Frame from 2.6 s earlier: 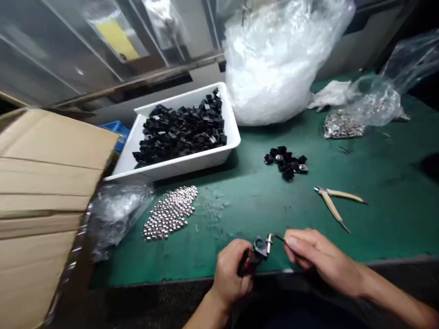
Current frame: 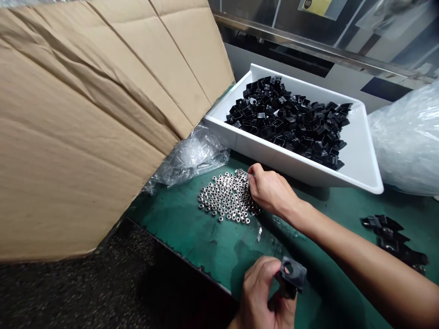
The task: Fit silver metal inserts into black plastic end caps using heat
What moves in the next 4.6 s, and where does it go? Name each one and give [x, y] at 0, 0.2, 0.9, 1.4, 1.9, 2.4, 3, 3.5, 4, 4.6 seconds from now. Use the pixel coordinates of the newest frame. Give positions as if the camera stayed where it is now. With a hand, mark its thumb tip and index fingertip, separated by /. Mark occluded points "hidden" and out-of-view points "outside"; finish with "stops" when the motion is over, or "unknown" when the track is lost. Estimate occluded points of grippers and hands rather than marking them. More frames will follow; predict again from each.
red and black handled pliers: [283, 294] [283, 294] [279, 291] [287, 283] [333, 179] [371, 226] [417, 220] [396, 217] [387, 238] outside
L-shaped hex key: [246, 174] [245, 173] [257, 174] [336, 261] [355, 274] [375, 288] [386, 285] [389, 285] [401, 282] [424, 320]
black plastic end cap: [292, 273] [292, 273] [287, 266] [294, 257] hidden hidden hidden hidden hidden hidden
black end cap with silver insert: [368, 222] [368, 222] [368, 222] [368, 222] [368, 222] [368, 222] [383, 217] [369, 213] [373, 228] [402, 323]
left hand: [293, 287]/[290, 278] [294, 288]/[291, 277] [287, 284]/[294, 277] [301, 278]/[295, 274] [341, 168]/[343, 177] [368, 235]/[359, 215] [433, 217]/[408, 207] [412, 217]/[384, 208] [393, 246]/[371, 239] outside
right hand: [249, 175]/[250, 175] [249, 177]/[249, 176] [269, 180]/[265, 178] [359, 279]/[347, 272] unknown

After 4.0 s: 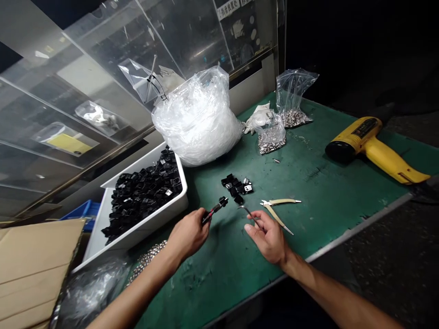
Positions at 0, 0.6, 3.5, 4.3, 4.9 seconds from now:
red and black handled pliers: [211, 214] [230, 272] [204, 254] [200, 253] [205, 248]
L-shaped hex key: [250, 214] [252, 231] [234, 242] stops
black end cap with silver insert: [223, 201] [249, 244] [216, 228] [211, 230] [215, 228]
yellow heat gun: [359, 136] [359, 136] [317, 193] [258, 224] [254, 230]
left hand: [211, 218]/[208, 223] [240, 280]/[244, 295] [208, 255]/[203, 247] [204, 251]/[197, 250] [207, 250]/[201, 248]
right hand: [247, 227]/[247, 219] [248, 249]/[238, 241] [340, 225]/[329, 225] [288, 260]/[281, 256] [287, 264]/[278, 259]

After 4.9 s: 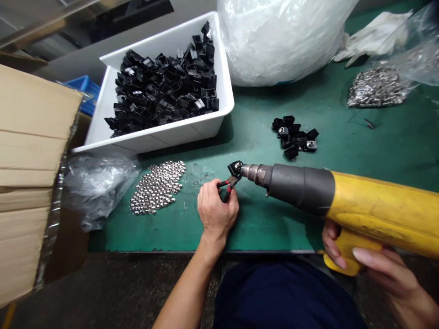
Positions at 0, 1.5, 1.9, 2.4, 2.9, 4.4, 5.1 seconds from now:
red and black handled pliers: [228, 186] [228, 186] [228, 187] [229, 186] [229, 186] [229, 196] [229, 196]
black end cap with silver insert: [236, 169] [237, 169] [237, 169] [237, 169] [238, 169] [241, 179] [242, 180]
yellow heat gun: [346, 199] [349, 200] [349, 200] [350, 199] [350, 199] [377, 213] [374, 211]
left hand: [230, 189]/[223, 183] [230, 189]/[222, 184] [230, 189]/[223, 184] [230, 189]/[223, 184] [230, 189]/[223, 184] [231, 197]/[227, 194] [231, 197]/[227, 194]
right hand: [354, 249]/[332, 235] [357, 250]/[332, 236] [357, 248]/[332, 235] [357, 246]/[332, 233] [358, 249]/[333, 235] [377, 266]/[341, 251] [372, 263]/[340, 249]

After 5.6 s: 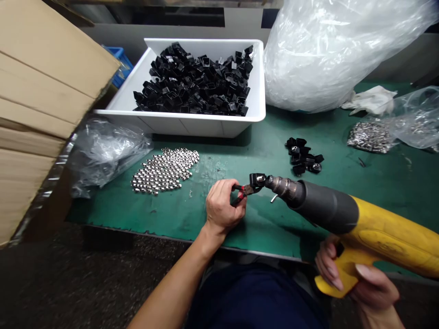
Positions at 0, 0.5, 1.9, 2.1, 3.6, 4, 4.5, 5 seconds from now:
red and black handled pliers: [242, 191] [243, 193] [241, 213] [242, 214] [242, 212] stops
black end cap with silver insert: [257, 180] [258, 183] [260, 210] [262, 211] [263, 208] [264, 208] [267, 208] [268, 207]
yellow heat gun: [366, 226] [373, 230] [414, 251] [418, 252] outside outside stops
left hand: [243, 192]/[240, 189] [242, 196]/[243, 190] [255, 222]/[253, 223] stops
right hand: [359, 268]/[334, 256] [370, 276]/[340, 262] [430, 310]/[373, 289] outside/[380, 292] outside/[418, 286] outside/[417, 285] outside/[417, 284] outside/[412, 282]

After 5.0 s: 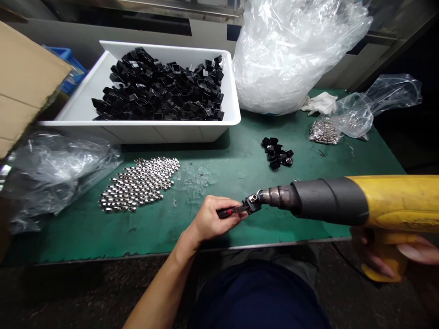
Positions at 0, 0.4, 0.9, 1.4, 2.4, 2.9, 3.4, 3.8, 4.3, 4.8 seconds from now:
red and black handled pliers: [233, 210] [234, 211] [233, 211] [233, 211] [232, 202] [236, 200] [239, 201] stops
black end cap with silver insert: [254, 202] [254, 202] [254, 202] [254, 201] [243, 187] [247, 185] [251, 187] [254, 187] stops
yellow heat gun: [375, 203] [374, 203] [370, 202] [369, 201] [374, 203] [361, 209] stops
left hand: [244, 217]/[243, 218] [244, 216]/[243, 218] [245, 217]/[242, 218] [245, 217]/[242, 220] [239, 206]/[239, 200] [241, 203]/[238, 198] [243, 204]/[239, 198] stops
right hand: [397, 245]/[363, 237] [396, 245]/[362, 240] [388, 243]/[356, 238] [386, 240]/[354, 232] [383, 249]/[346, 242] [369, 254]/[336, 247] [370, 254]/[339, 249] [371, 255]/[341, 248] [374, 254]/[343, 247] [375, 255]/[344, 248]

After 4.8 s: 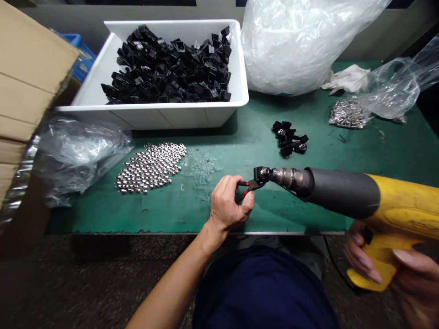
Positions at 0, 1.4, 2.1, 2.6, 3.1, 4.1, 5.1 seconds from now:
red and black handled pliers: [247, 186] [247, 187] [237, 181] [235, 184] [239, 194] [241, 225] [243, 237]
L-shaped hex key: [263, 183] [263, 183] [263, 183] [263, 183] [263, 183] [270, 202] [270, 218]
black end cap with silver insert: [262, 174] [263, 173] [247, 168] [245, 169] [248, 177] [249, 208] [249, 222]
yellow heat gun: [386, 202] [388, 202] outside [419, 165] [421, 167] [421, 167] hidden
left hand: [250, 192]/[245, 186] [250, 192]/[245, 186] [240, 181]/[238, 176] [240, 185]/[239, 177] [244, 194]/[243, 190] [240, 228]/[243, 242] [242, 238]/[245, 254]
right hand: [398, 253]/[359, 242] [396, 253]/[359, 244] outside [427, 183]/outside [290, 189]/[289, 188] [300, 202]/[285, 203] [267, 208]/[268, 223]

